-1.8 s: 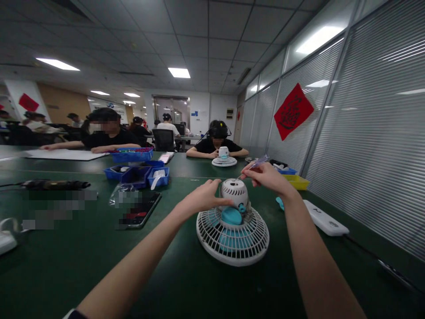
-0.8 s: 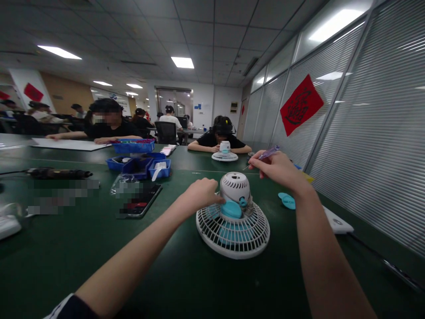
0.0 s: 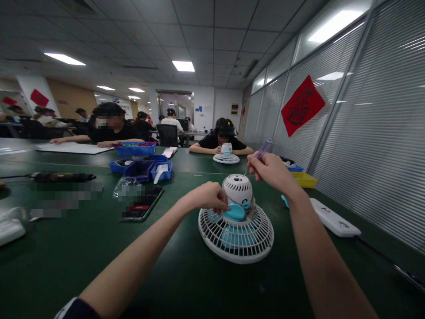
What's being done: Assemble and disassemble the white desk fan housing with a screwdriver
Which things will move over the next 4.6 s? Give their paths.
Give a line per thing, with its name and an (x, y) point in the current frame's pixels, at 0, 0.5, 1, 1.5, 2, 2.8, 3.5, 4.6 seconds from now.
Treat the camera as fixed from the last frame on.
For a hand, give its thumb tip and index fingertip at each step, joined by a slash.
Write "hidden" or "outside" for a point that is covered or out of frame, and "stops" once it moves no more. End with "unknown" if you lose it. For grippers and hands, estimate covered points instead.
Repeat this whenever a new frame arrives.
purple-handled screwdriver: (259, 156) (273, 149) (251, 168) (253, 170) (252, 171) (253, 172) (257, 172) (261, 177)
teal round cap: (234, 212) (227, 186) (234, 174) (237, 177) (237, 178) (239, 178) (239, 179) (248, 151)
left hand: (228, 210)/(223, 213) (224, 183)/(217, 189) (229, 171)/(221, 179) (225, 177)/(229, 176) (225, 180)/(230, 175) (225, 188)/(231, 177) (222, 188)/(230, 176) (220, 183)/(230, 177)
right hand: (247, 156)/(249, 168) (256, 146)/(256, 154) (234, 172)/(246, 170) (241, 176)/(247, 172) (242, 176)/(245, 173) (243, 177)/(247, 173) (242, 178)/(252, 174) (250, 178)/(260, 179)

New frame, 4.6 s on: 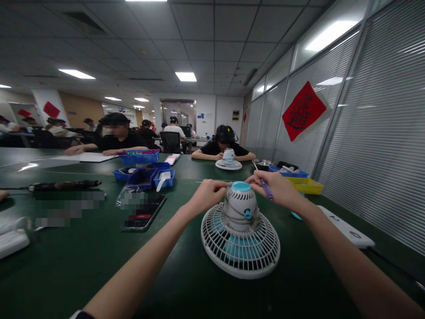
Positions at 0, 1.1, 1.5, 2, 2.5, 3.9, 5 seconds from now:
white desk fan head: (240, 233) (239, 226) (247, 174) stops
white desk fan head: (228, 160) (228, 160) (228, 160) (228, 160) (228, 160) (228, 160) (220, 180)
purple-handled screwdriver: (264, 185) (245, 271) (247, 202) (248, 211) (248, 213) (256, 185) (235, 180)
left hand: (222, 191)/(233, 185) (192, 198)/(199, 194) (191, 198)/(198, 197) (199, 203)/(204, 203) (203, 207)/(206, 204) (195, 191)/(199, 189) (207, 179)/(208, 177)
right hand: (253, 186)/(263, 187) (231, 270)/(230, 263) (249, 203)/(244, 200) (246, 212)/(245, 215) (247, 212)/(245, 215) (247, 181)/(247, 194) (230, 177)/(230, 184)

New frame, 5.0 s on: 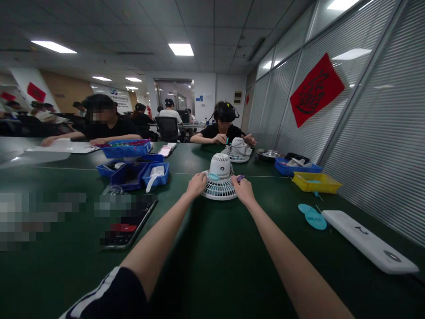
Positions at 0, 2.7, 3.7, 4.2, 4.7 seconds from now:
white desk fan head: (220, 180) (229, 231) stops
purple-handled screwdriver: (238, 179) (272, 194) (259, 202) (258, 195) (250, 187)
right hand: (233, 176)/(232, 184) (262, 188)/(260, 197) (252, 201)/(250, 206) (248, 193)/(248, 200) (240, 186)/(243, 192)

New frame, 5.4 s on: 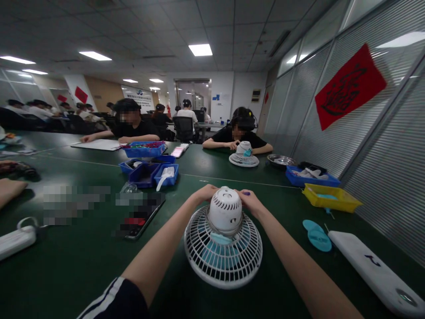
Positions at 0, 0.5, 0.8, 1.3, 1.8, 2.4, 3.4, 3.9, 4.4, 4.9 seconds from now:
purple-handled screwdriver: (245, 193) (247, 194) (256, 200) (261, 197) (265, 203) (270, 182) (255, 184) (259, 183) (260, 183) (256, 184)
small white plastic knob: hidden (220, 185) (222, 188) (206, 193) (205, 174) stops
left hand: (228, 195)/(221, 199) (230, 194)/(228, 194) (234, 195)/(232, 195) (216, 193)/(214, 196) unknown
right hand: (230, 191)/(239, 196) (230, 194)/(239, 195) (240, 197)/(252, 201) (246, 195)/(256, 197) (252, 201)/(258, 204) (259, 171)/(249, 176) (247, 169)/(242, 190) (247, 176)/(247, 195) (249, 176)/(248, 195) (245, 178)/(245, 196)

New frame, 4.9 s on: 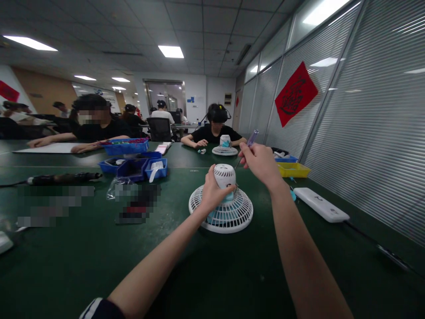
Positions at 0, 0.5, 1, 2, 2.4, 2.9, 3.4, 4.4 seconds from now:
white desk fan head: (222, 201) (224, 207) (233, 214) stops
left hand: (233, 186)/(215, 165) (233, 190)/(218, 169) (244, 197)/(226, 173) stops
right hand: (240, 143)/(240, 159) (237, 148)/(239, 159) (240, 147)/(239, 155) (237, 151)/(237, 155) (237, 152)/(237, 157) (235, 157)/(237, 159) stops

